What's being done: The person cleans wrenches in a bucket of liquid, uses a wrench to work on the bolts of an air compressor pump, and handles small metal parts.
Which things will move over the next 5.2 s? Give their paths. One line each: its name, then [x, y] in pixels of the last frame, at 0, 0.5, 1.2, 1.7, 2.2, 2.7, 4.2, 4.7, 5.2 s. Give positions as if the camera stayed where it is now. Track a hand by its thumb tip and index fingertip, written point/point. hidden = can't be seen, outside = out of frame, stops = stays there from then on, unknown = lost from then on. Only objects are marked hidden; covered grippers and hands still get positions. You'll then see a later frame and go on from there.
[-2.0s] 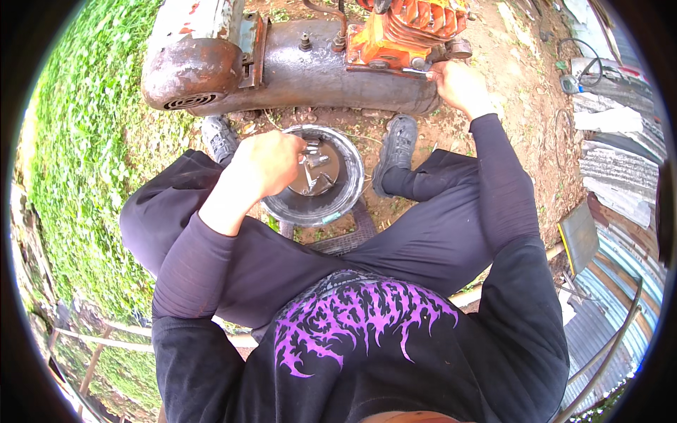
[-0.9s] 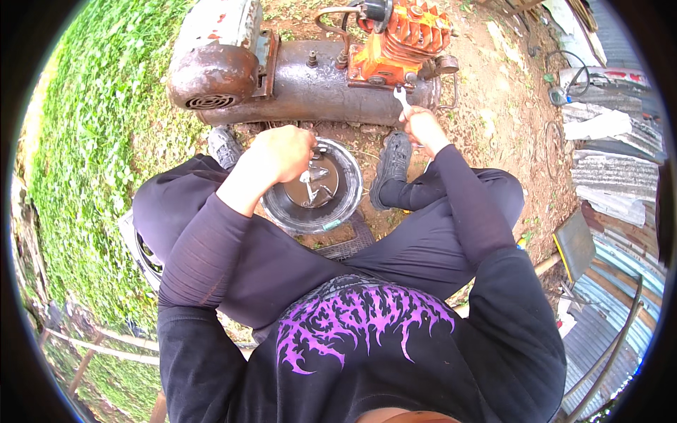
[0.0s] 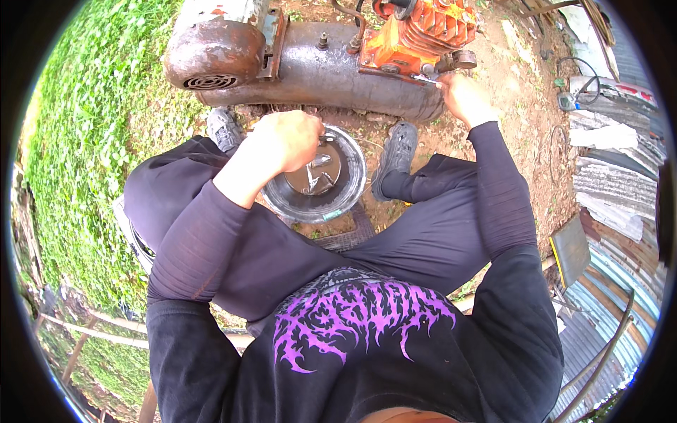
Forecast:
small silver wrench: [432, 82] [428, 79] [424, 91] [401, 103] [436, 81] [431, 81] [432, 86] [435, 80] [436, 86]
left hand: [312, 141]/[311, 135] [314, 150]/[311, 147] [312, 150]/[310, 146] [311, 140]/[308, 138] [308, 143]/[307, 137] [309, 144]/[309, 138] [310, 156]/[310, 152] [308, 152]/[308, 150] [306, 152]/[309, 149]
right hand: [440, 85]/[441, 83] [438, 81]/[438, 84] [425, 90]/[426, 96] [403, 107]/[406, 118] [446, 85]/[443, 82] [441, 85]/[443, 83] [434, 90]/[433, 95] [441, 85]/[446, 83] [441, 93]/[443, 88]

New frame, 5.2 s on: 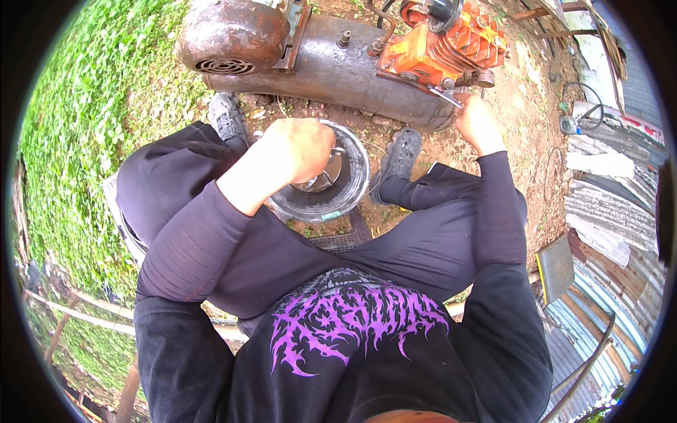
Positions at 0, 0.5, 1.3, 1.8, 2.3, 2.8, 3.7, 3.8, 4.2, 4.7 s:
small silver wrench: [449, 98] [449, 93] [437, 102] [432, 103] [433, 101] [402, 108] [445, 96] [435, 101] [455, 99] [456, 86]
left hand: [315, 151]/[317, 149] [316, 152]/[318, 150] [327, 155]/[325, 149] [329, 151]/[326, 146] [328, 154]/[328, 145] [323, 152]/[324, 146] stops
right hand: [453, 106]/[456, 101] [457, 97]/[457, 92] [437, 109]/[433, 110] [433, 110]/[430, 121] [433, 108]/[431, 114] [413, 116]/[415, 115] [458, 105]/[454, 105] [438, 114]/[435, 112] [472, 104]/[468, 101] [465, 92]/[460, 86]

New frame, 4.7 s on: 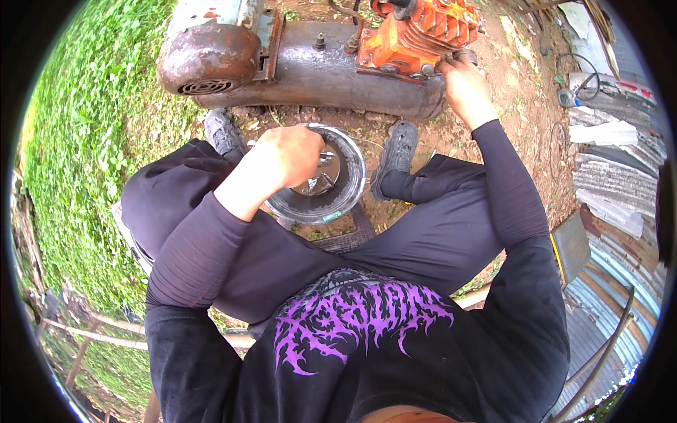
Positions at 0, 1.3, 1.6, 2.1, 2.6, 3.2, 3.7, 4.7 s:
small silver wrench: [440, 72] [434, 79] [428, 81] [425, 92] [434, 87] [434, 80] [424, 85] [422, 88]
right hand: [449, 76]/[444, 72] [448, 82]/[445, 81] [442, 87]/[436, 88] [429, 103]/[425, 106] [444, 96]/[439, 90] [444, 81]/[443, 79] [430, 89]/[428, 86] [421, 87]/[422, 100]

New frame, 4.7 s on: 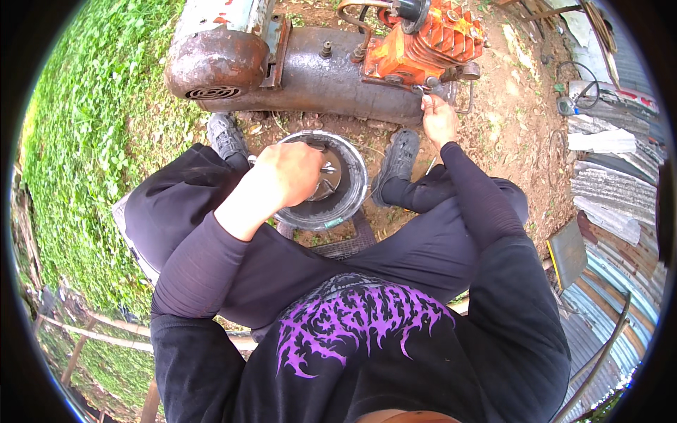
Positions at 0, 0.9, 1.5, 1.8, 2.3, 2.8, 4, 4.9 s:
small silver wrench: [425, 96] [423, 100] [375, 133] hidden hidden hidden hidden hidden
silver combination wrench: [291, 164] [292, 160] [290, 148] [273, 161] [269, 163] [274, 160] [284, 142] [273, 128]
silver open-ended wrench: hidden hidden hidden hidden hidden hidden [311, 137] [334, 152]
left hand: [311, 173]/[311, 169] [310, 159]/[308, 151] [305, 159]/[303, 151] [305, 163]/[295, 160] [304, 165]/[292, 165] [310, 165]/[296, 166] [302, 119]/[299, 124] [276, 91]/[286, 111]
right hand: [425, 95]/[425, 107] [430, 111]/[430, 112] [386, 147]/[386, 146] [334, 177]/[334, 174] [312, 173]/[314, 170] [317, 175]/[316, 174] [319, 159]/[312, 154] [346, 162]/[348, 162]

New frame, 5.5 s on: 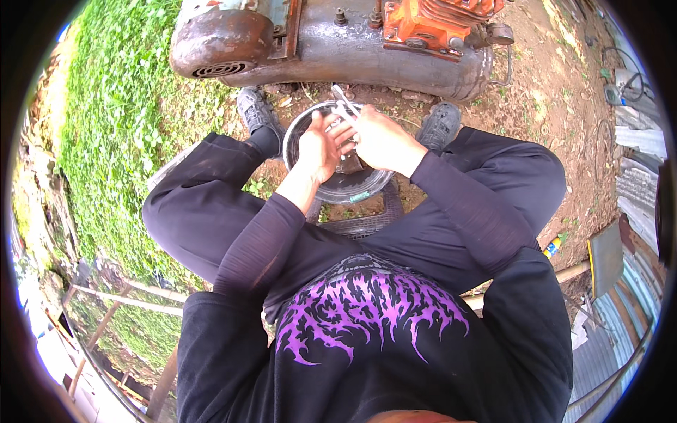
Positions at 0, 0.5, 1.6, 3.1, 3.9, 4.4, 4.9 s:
silver open-ended wrench: [348, 105] [357, 156] [381, 116] [337, 112] [389, 63] [369, 89] [368, 106]
bunch of silver wrenches: hidden hidden [321, 167] [318, 114] [321, 111] [317, 106] [336, 141]
left hand: [325, 118]/[343, 116] [350, 159]/[345, 158] [323, 148]/[328, 154] [333, 110]/[338, 111] [328, 110]/[332, 115] [338, 123]/[334, 122] [352, 154]/[345, 149]
right hand: [357, 140]/[360, 132] [372, 172]/[373, 153] [389, 137]/[394, 136] [352, 120]/[349, 115] [382, 73]/[377, 69] [376, 118]/[375, 113] [391, 132]/[393, 124]

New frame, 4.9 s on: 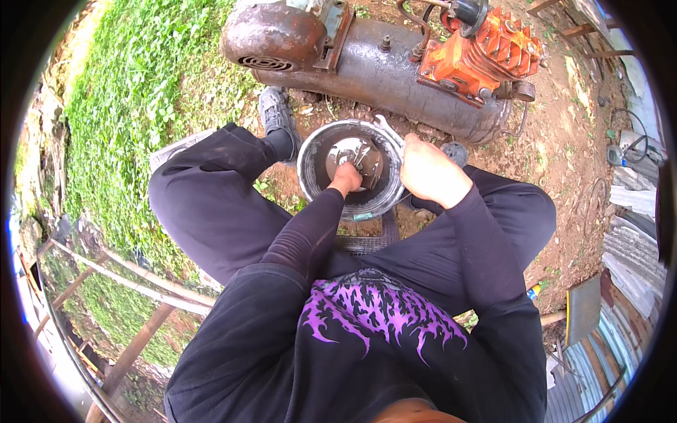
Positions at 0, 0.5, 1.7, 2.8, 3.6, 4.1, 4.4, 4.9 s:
air compressor with orange pump: [379, 58] [379, 58] [379, 58] [384, 63] [385, 58] [412, 55] [411, 48] [424, 58]
silver open-ended wrench: [392, 133] [397, 137] [366, 154] [358, 155] stops
bunch of silver wrenches: [347, 159] [356, 158] [351, 173] stops
left hand: [360, 175]/[354, 168] [354, 169]/[346, 170] [338, 175]/[329, 175] [246, 41]/[253, 44] [254, 14]/[258, 19] outside outside [261, 7]/[278, 3]
right hand: [410, 161]/[413, 155] [412, 163]/[417, 154] [386, 177]/[383, 174] [526, 103]/[519, 110] [533, 145]/[529, 146] [537, 164]/[532, 163] [537, 148]/[532, 152] [535, 136]/[530, 144]

